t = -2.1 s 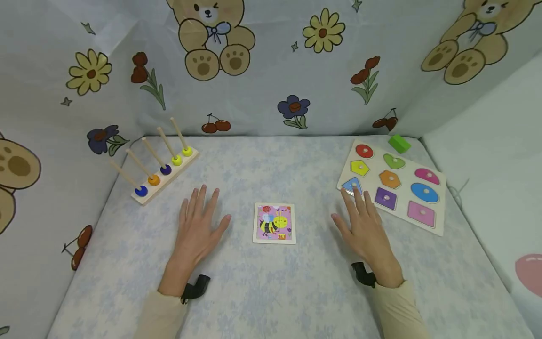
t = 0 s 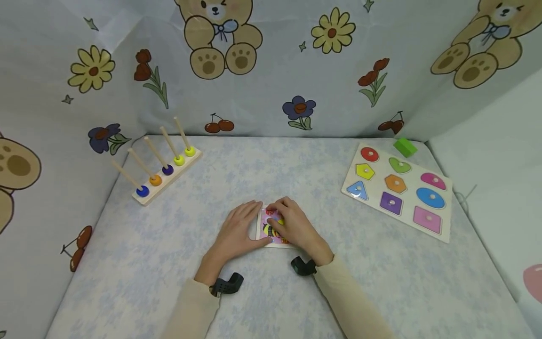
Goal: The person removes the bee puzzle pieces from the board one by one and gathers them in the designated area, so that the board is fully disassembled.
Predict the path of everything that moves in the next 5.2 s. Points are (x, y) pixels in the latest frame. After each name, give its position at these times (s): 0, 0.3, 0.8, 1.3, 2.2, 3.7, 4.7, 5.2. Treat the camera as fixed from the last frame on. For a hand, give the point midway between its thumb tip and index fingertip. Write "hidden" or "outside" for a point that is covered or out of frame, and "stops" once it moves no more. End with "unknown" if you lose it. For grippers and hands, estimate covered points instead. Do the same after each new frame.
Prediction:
pink puzzle piece with red balloon: (269, 214) (269, 214) (269, 214) (268, 213) (269, 213) (274, 211) (298, 206) (304, 211)
right hand: (270, 216) (271, 216) (269, 215) (269, 215) (270, 214) (274, 213) (303, 209) (309, 213)

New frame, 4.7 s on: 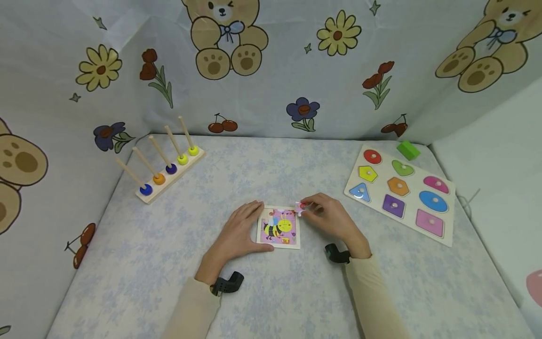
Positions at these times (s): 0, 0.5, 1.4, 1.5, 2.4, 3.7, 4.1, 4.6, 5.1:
right hand: (305, 210) (312, 214) (304, 211) (300, 212) (277, 215) stops

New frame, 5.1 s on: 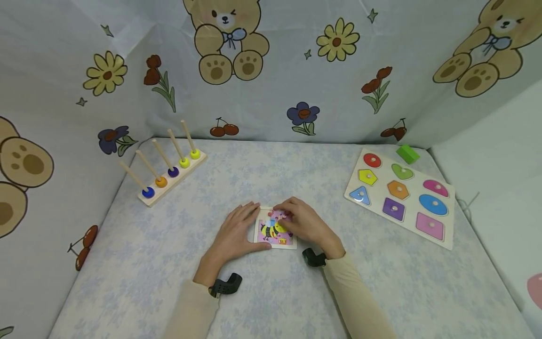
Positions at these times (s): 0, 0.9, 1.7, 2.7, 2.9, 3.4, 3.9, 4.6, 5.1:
pink puzzle edge piece with heart: (276, 215) (289, 209) (317, 211) (324, 218) stops
right hand: (280, 217) (294, 211) (322, 213) (330, 221) (330, 221) (326, 217) (307, 216) (287, 219) (288, 223)

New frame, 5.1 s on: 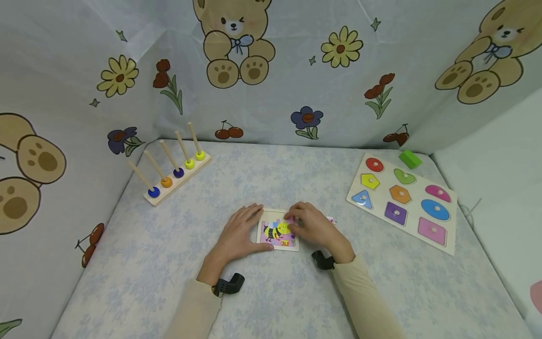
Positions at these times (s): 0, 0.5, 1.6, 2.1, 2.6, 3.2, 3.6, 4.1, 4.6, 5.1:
pink puzzle corner piece with yellow tab: (290, 219) (290, 219) (290, 218) (295, 218) (308, 218) (329, 217) (339, 221) (346, 224) stops
right hand: (291, 225) (291, 226) (292, 221) (297, 221) (311, 218) (331, 218) (341, 221) (348, 225) (349, 226) (345, 221)

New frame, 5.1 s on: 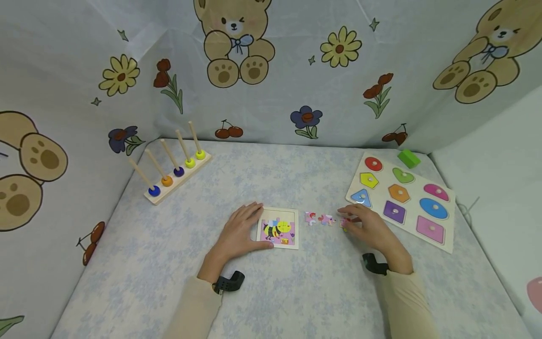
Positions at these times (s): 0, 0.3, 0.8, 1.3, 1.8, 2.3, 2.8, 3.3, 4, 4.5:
right hand: (344, 220) (333, 215) (311, 215) (292, 217) (280, 220) (273, 223) stops

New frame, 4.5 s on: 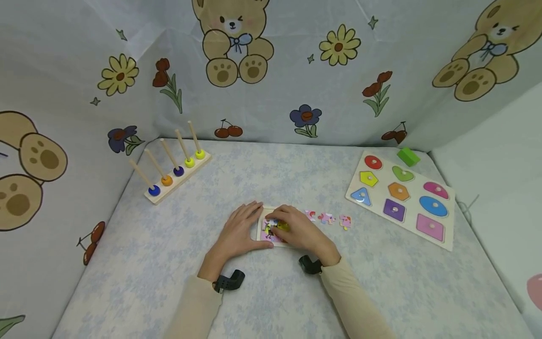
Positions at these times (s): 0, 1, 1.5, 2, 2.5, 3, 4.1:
puzzle piece with bee wing and tail: (271, 224) (301, 222) (308, 226) (313, 233) (312, 233) (312, 233) hidden
right hand: (272, 225) (303, 225) (312, 230) (315, 236) (316, 237) (315, 235) (284, 224)

